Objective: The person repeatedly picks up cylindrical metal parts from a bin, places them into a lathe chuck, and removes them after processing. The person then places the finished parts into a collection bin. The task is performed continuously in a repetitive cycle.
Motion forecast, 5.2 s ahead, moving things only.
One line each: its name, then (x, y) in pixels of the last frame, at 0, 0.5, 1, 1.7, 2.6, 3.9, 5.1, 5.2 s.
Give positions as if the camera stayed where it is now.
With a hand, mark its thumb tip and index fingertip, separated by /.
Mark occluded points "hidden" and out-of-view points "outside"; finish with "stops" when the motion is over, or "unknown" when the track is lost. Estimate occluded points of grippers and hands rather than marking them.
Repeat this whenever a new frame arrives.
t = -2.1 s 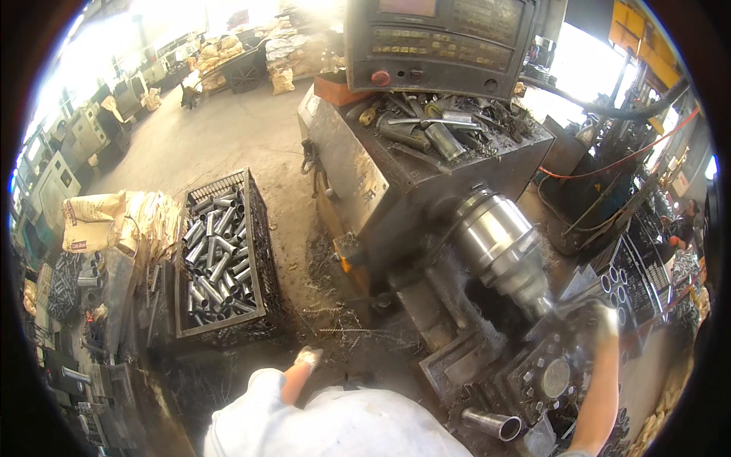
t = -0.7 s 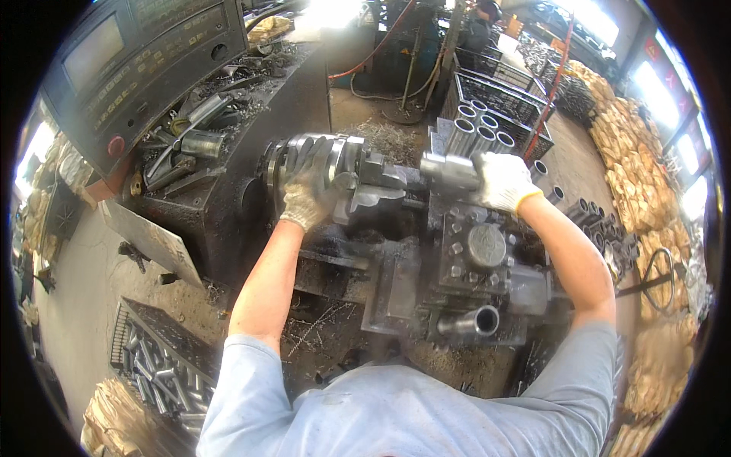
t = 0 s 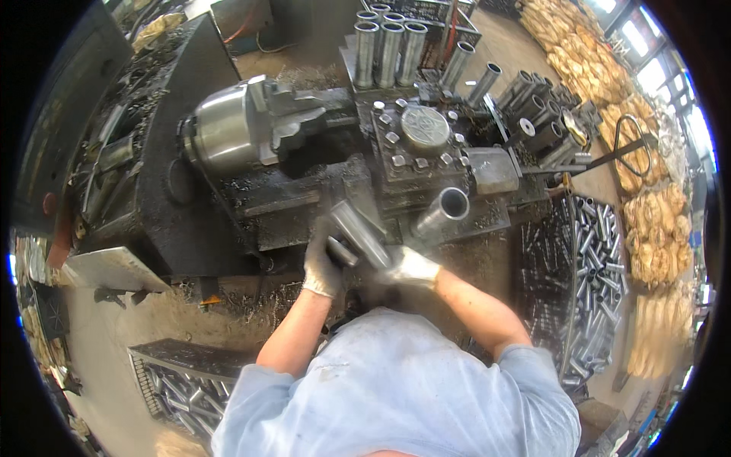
flared steel tube: (361, 235) (463, 234) (444, 213) (444, 213) (444, 213) (444, 213) outside outside
flared steel tube: (441, 214) (408, 227) (301, 261) (323, 197) (345, 110) (334, 107) hidden hidden
steel half sleeve: (342, 251) (359, 221) (311, 254) (338, 236) hidden hidden hidden hidden
left hand: (325, 223)/(338, 221) (418, 236)/(397, 200) (253, 241)/(299, 231) (316, 187)/(319, 175) (199, 322)/(212, 320) (304, 286)/(293, 274) (457, 455)/(454, 450) (484, 443)/(481, 436)
right hand: (370, 277)/(370, 261) (450, 252)/(448, 219) (392, 263)/(393, 245) (348, 251)/(342, 196) (363, 123)/(367, 110) (478, 229)/(477, 208) outside outside

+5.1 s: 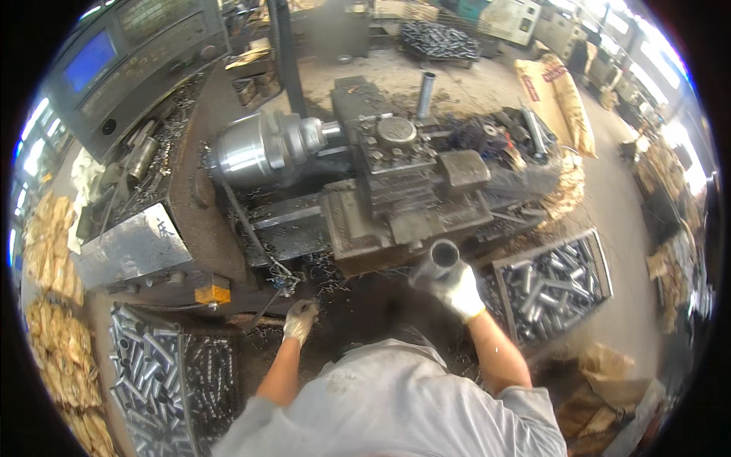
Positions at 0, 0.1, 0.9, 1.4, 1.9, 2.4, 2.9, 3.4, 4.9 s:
flared steel tube: (435, 264) (423, 230) (419, 199) (419, 199) (419, 199) (419, 199) (419, 199) (419, 199) (307, 175)
flared steel tube: (328, 133) (328, 133) (328, 133) (328, 133) (326, 132) (340, 121) (323, 205) (460, 287) hidden
steel half sleeve: hidden hidden hidden hidden hidden hidden (336, 221) (327, 257) (301, 183)
steel half sleeve: hidden hidden hidden hidden hidden hidden hidden (354, 235) (319, 176)
left hand: (312, 303)/(313, 303) (274, 311)/(279, 314) (254, 315)/(256, 317) (290, 342)/(289, 344) (296, 275)/(285, 271) (268, 141)/(250, 122) (343, 209)/(338, 200) (309, 231)/(334, 233) (277, 182)/(303, 168)
right hand: (419, 279)/(429, 267) (410, 247)/(420, 234) (339, 125)/(328, 115) (377, 72)/(382, 75) (342, 151)/(338, 142) (371, 119)/(365, 112) (356, 245)/(349, 193) (478, 314)/(482, 306) (304, 199)/(316, 176)

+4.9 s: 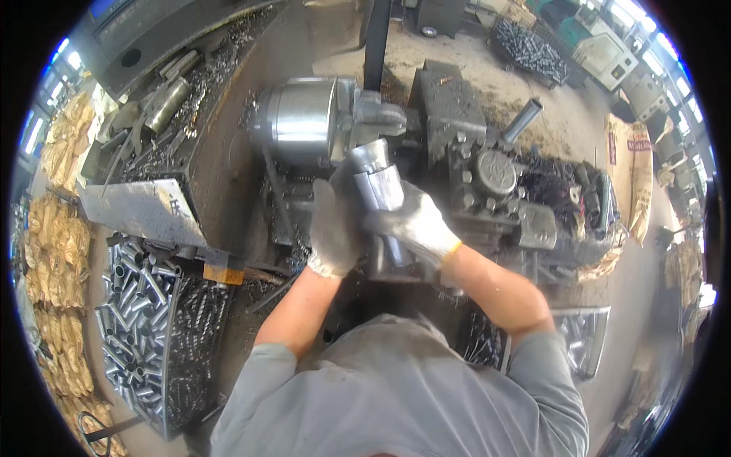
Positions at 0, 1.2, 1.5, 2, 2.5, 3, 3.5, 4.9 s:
flared steel tube: (382, 200) (406, 125) (409, 128) (409, 128) hidden hidden hidden hidden
left hand: (336, 185)/(372, 172) (218, 288)/(225, 285) (204, 245)/(185, 238) (264, 39)/(246, 10) (332, 456)/(334, 455) outside outside (217, 443)/(221, 434)
right hand: (365, 221)/(384, 187) (418, 133)/(407, 104) (489, 186)/(480, 159) (419, 285)/(410, 268) (324, 355)/(315, 350) (316, 456)/(308, 453) (259, 438)/(255, 433) (160, 319)/(161, 311)

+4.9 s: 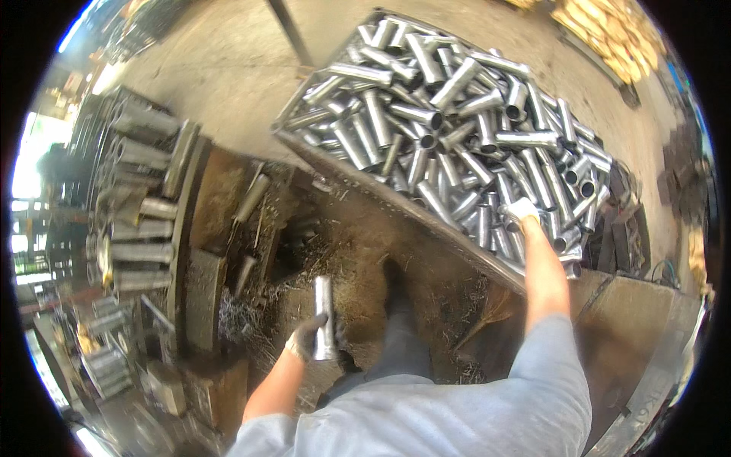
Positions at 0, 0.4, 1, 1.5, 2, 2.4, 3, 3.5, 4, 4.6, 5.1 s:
flared steel tube: hidden hidden (144, 425) (144, 425) (144, 425) (145, 414) (131, 436) outside (186, 456) (134, 386) (142, 411)
flared steel tube: (324, 318) (278, 441) (187, 444) (182, 450) (182, 450) (182, 450) (182, 450) (182, 450) (182, 450) (179, 450) outside
flared steel tube: (514, 223) (310, 350) (189, 441) (190, 448) stops
steel half sleeve: hidden hidden hidden hidden hidden hidden (128, 413) (219, 455) outside (197, 453) outside
steel half sleeve: hidden hidden hidden hidden hidden hidden (120, 405) (159, 433) (203, 455) (203, 455) (210, 438)
left hand: (322, 314)/(339, 314) (288, 433)/(289, 432) (200, 428)/(191, 426) (164, 439)/(144, 442) (156, 437)/(143, 424) (150, 437)/(137, 439) (148, 440)/(137, 444) (209, 453)/(209, 444) outside/(208, 448) (186, 441)/(176, 439) outside/(199, 455)
right hand: (506, 209)/(513, 212) (314, 339)/(315, 318) (205, 440)/(193, 426) (141, 417)/(132, 401) (109, 405)/(103, 399) (154, 396)/(154, 389) (132, 416)/(117, 407) (236, 455)/(238, 443) (211, 456)/(201, 438) (154, 386)/(144, 366) (220, 438)/(211, 432)

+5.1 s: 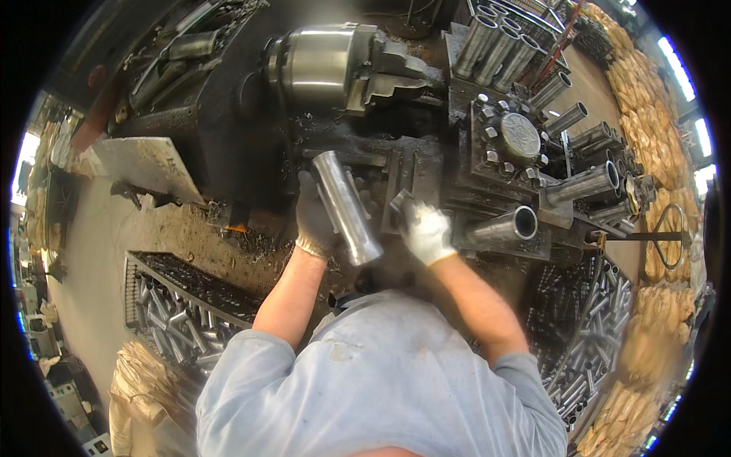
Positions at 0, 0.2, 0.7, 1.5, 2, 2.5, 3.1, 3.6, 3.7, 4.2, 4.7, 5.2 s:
flared steel tube: (580, 185) (580, 185) (580, 185) (580, 185) (580, 185) (580, 185) (578, 204) outside outside outside stops
flared steel tube: (345, 208) (348, 207) (426, 62) (425, 76) (434, 82) (434, 82) hidden hidden hidden hidden hidden hidden
steel half sleeve: (331, 210) (334, 210) (446, 85) hidden hidden hidden hidden hidden hidden hidden hidden hidden
steel half sleeve: (403, 207) (396, 202) (446, 64) hidden hidden hidden hidden hidden hidden hidden hidden hidden
left hand: (296, 174)/(348, 172) (306, 169)/(354, 168) (431, 147)/(413, 144) (216, 249)/(229, 250) (176, 176)/(146, 171) (193, 66)/(170, 44) (339, 363)/(332, 357) outside/(379, 453) outside/(404, 452) outside outside outside
right hand: (400, 222)/(406, 205) (394, 210)/(396, 198) (470, 102)/(461, 50) (445, 105)/(443, 95) (602, 163)/(609, 147) (596, 237)/(606, 226) (543, 195)/(561, 168) outside outside outside outside outside

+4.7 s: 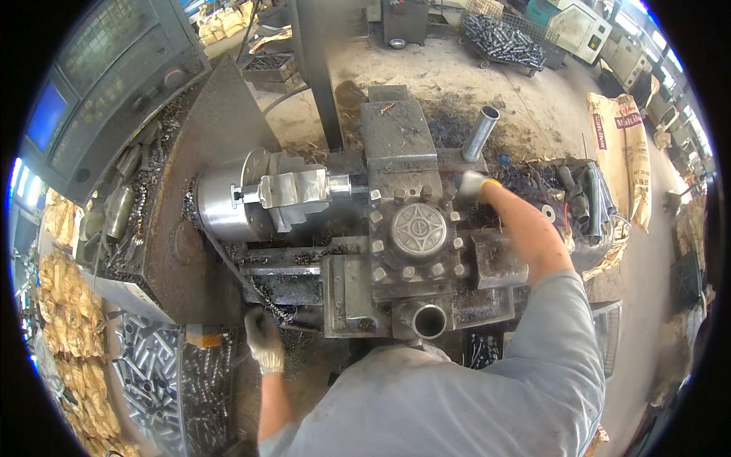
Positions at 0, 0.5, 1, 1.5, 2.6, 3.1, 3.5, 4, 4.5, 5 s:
flared steel tube: (333, 186) (333, 186) (340, 187) (417, 120) (432, 372) (539, 372) hidden hidden hidden hidden
flared steel tube: (420, 321) (420, 321) (420, 321) (420, 321) (420, 321) (420, 321) (410, 324) (280, 319) (325, 163) (346, 182)
steel half sleeve: hidden hidden hidden (426, 138) (316, 324) (323, 332) (336, 346) (280, 313) (339, 144) hidden
steel half sleeve: hidden hidden hidden (439, 130) (357, 310) (357, 310) (357, 310) (349, 289) (349, 163) hidden
left hand: (266, 315)/(258, 308) (245, 189)/(242, 152) (251, 178)/(232, 146) (249, 178)/(232, 147) (307, 298)/(326, 297) (312, 310)/(333, 306) (319, 317)/(344, 317) (266, 281)/(292, 279) (269, 288)/(276, 267) (210, 352)/(220, 346)
right hand: (456, 193)/(461, 191) (422, 101)/(422, 96) (364, 205)/(364, 197) (420, 160)/(433, 127) (442, 399)/(454, 380) (542, 358)/(547, 356) (393, 331)/(402, 306) (338, 301)/(351, 286) (371, 178)/(353, 138) (373, 205)/(374, 184)

